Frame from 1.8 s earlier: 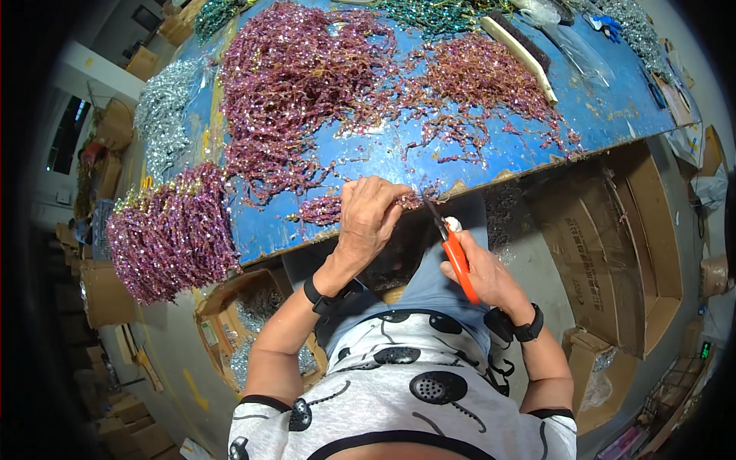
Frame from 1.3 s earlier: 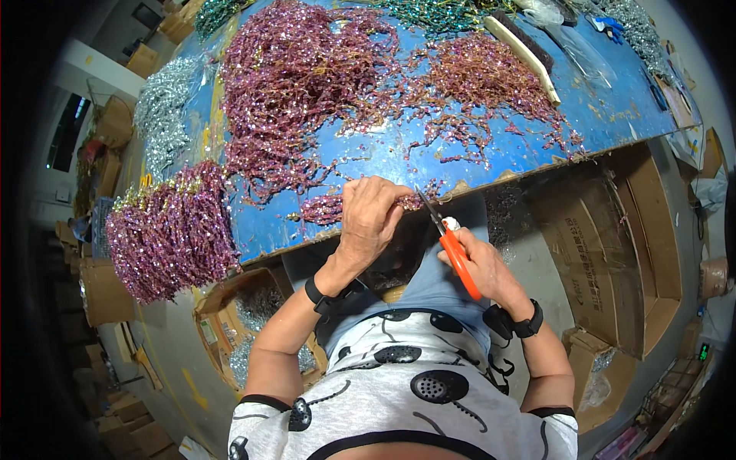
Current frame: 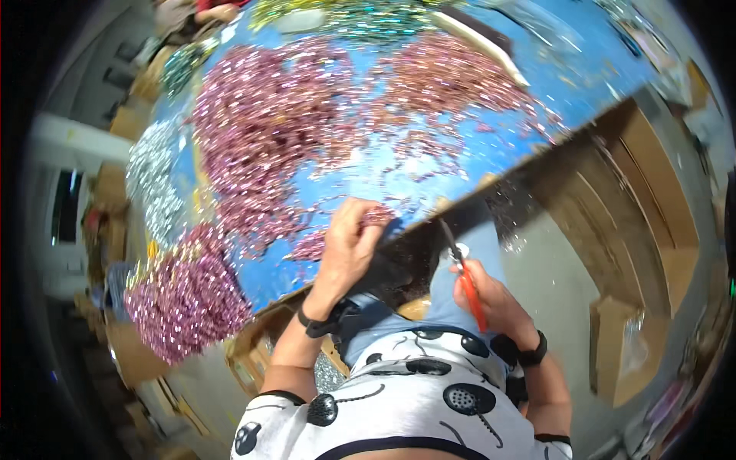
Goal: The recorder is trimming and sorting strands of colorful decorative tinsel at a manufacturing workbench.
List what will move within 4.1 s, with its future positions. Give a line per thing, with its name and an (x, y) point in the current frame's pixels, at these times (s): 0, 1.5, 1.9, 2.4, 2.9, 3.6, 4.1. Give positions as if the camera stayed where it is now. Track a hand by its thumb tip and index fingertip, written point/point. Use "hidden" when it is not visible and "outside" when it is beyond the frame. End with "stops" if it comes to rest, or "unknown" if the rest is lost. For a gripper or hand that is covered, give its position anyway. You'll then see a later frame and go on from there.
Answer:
orange-handled scissors: (463, 274) (428, 264) (457, 236) (467, 239) (479, 144) (474, 132) (474, 132)
pink tinsel tassel: (338, 233) (333, 249) (334, 244) (333, 241) (358, 223) (332, 237) (342, 245)
left hand: (375, 223)/(374, 212) (372, 243)/(375, 223) (380, 241)/(374, 201) (369, 235)/(362, 217) (394, 210)/(398, 199) (291, 268)/(284, 263) (294, 276)/(289, 272)
right hand: (447, 304)/(455, 270) (420, 288)/(427, 259) (447, 266)/(449, 241) (459, 261)/(466, 229) (480, 157)/(492, 122) (381, 223)/(362, 183) (407, 215)/(381, 201)

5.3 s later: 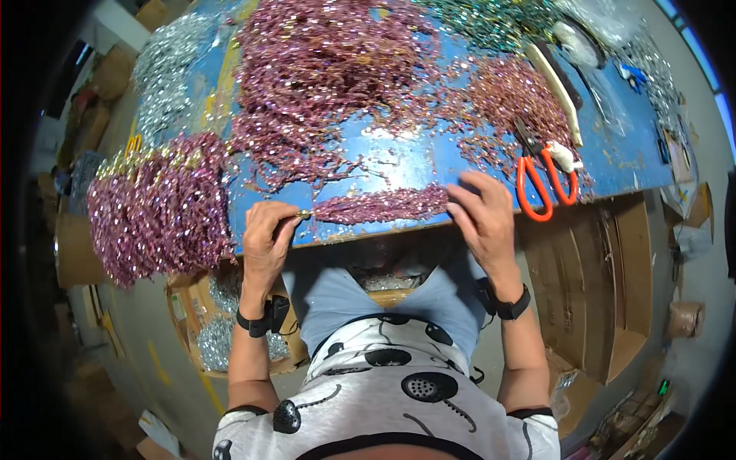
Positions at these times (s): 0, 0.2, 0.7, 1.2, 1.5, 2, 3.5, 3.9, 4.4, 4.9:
pink tinsel tassel: (377, 207) (389, 213) (113, 269) hidden hidden hidden hidden hidden hidden hidden
left hand: (293, 222)/(292, 213) (309, 228)/(312, 217) (82, 234)/(78, 220) (169, 180)/(163, 162) (324, 178)/(325, 150) (370, 159)/(383, 136) (366, 138)/(356, 109) (364, 124)/(357, 109) (372, 135)/(361, 119) (350, 133)/(348, 110)
right hand: (451, 209)/(453, 187) (481, 213)/(482, 195) (485, 207)/(486, 191) (486, 218)/(486, 207) (435, 194)/(443, 187) (421, 172)/(431, 167) (423, 172)/(433, 167) (424, 173)/(436, 170) (423, 171)/(433, 166) (418, 179)/(427, 173)

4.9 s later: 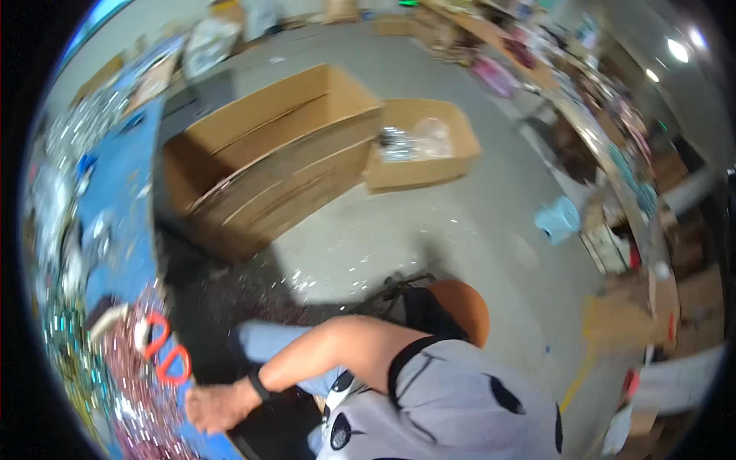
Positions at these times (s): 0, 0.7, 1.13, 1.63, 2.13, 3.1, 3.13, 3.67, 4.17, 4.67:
pink tinsel tassel: hidden (208, 457) (203, 446) (232, 448) (255, 442) outside outside outside outside (282, 451)
left hand: outside outside outside/(229, 459) (262, 445)/(249, 444) outside/(246, 455) outside outside outside outside outside
right hand: (214, 431)/(209, 423) (216, 394)/(205, 393) (217, 398)/(206, 397) (226, 421)/(229, 432) (240, 432)/(241, 441) (228, 344)/(216, 344) (231, 335)/(219, 337) (291, 457)/outside (317, 440)/(323, 437) (310, 414)/(308, 421)

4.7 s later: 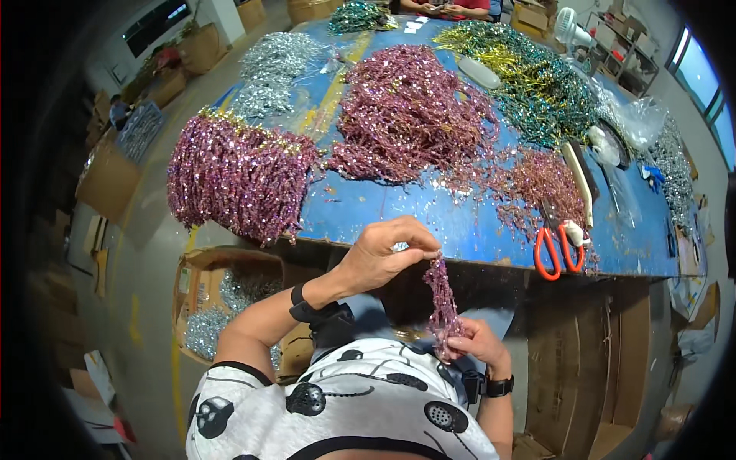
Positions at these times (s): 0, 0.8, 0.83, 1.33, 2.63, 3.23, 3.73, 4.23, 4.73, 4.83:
pink tinsel tassel: (443, 305) (449, 279) (451, 279) (434, 256) (430, 228) (425, 234) (428, 232) (422, 235) stops
left hand: (424, 256)/(432, 249) (420, 237)/(427, 232) (421, 237)/(428, 232) (438, 245)/(436, 235) (377, 225)/(380, 218) (362, 231)/(372, 224) (358, 230)/(367, 224) (363, 232)/(371, 225) stops
right hand: (447, 342)/(435, 331) (480, 302)/(479, 302) (483, 305)/(482, 308) (476, 311)/(487, 287) (479, 243)/(477, 223) (480, 248)/(483, 234) (482, 244)/(487, 225) (470, 245)/(474, 234) (475, 246)/(478, 232) (476, 247)/(479, 232)

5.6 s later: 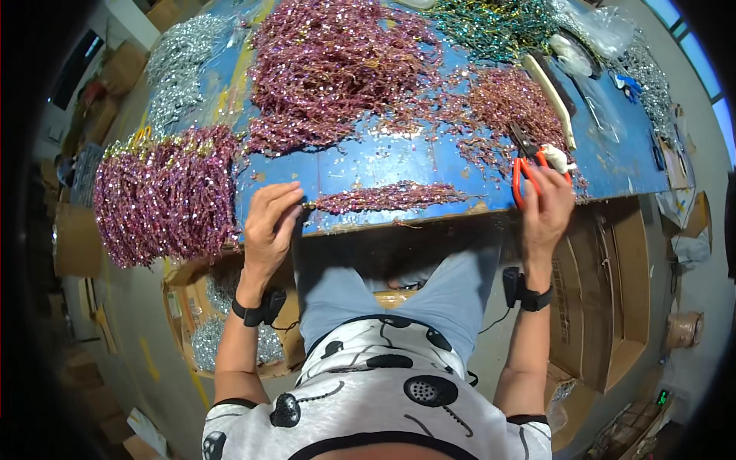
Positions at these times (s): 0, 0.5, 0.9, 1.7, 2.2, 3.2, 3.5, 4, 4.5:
orange-handled scissors: (535, 164) (528, 169) (544, 174) (452, 265) (453, 259) (452, 255) (468, 253) (442, 274) (440, 267)
left hand: (299, 207)/(303, 195) (427, 206)/(427, 186) (425, 203)/(426, 192) (428, 212)/(428, 199) (429, 213)/(429, 204) (422, 211)/(428, 203) (422, 206)/(425, 186) (412, 193)/(423, 171) (419, 199)/(422, 168)
right hand: (525, 185)/(533, 168) (533, 191)/(552, 172) (541, 195)/(555, 183) (426, 298)/(456, 237) (440, 269)/(451, 256) (442, 263)/(445, 255) (456, 266)/(452, 253) (432, 294)/(432, 267) (419, 294)/(437, 257)

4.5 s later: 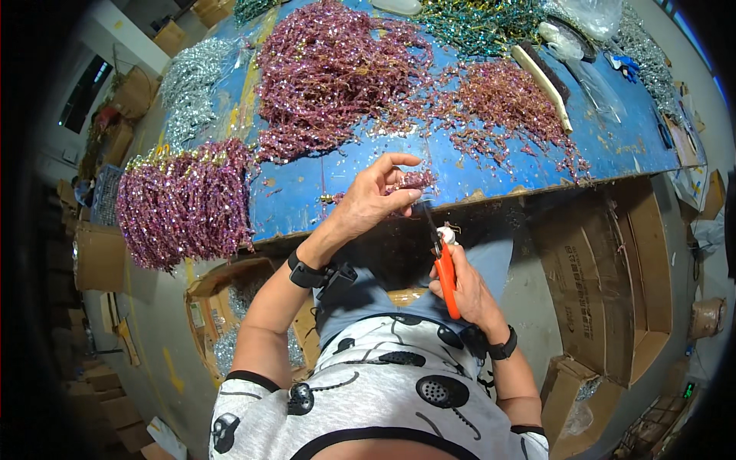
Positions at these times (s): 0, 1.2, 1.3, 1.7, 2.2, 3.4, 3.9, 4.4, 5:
pink tinsel tassel: (383, 189) (381, 191) (382, 192) (383, 192) (381, 193) (372, 203) stops
left hand: (415, 192)/(417, 163) (417, 190)/(419, 168) (418, 190)/(419, 168) (417, 190)/(419, 169) (412, 194)/(413, 176) (398, 209)/(412, 200) stops
right hand: (425, 286)/(442, 250) (421, 276)/(443, 245) (421, 275)/(443, 246) (427, 270)/(439, 252) (433, 271)/(442, 255) (427, 278)/(439, 246) (438, 296)/(452, 253) (432, 289)/(457, 250) (437, 267)/(452, 248)

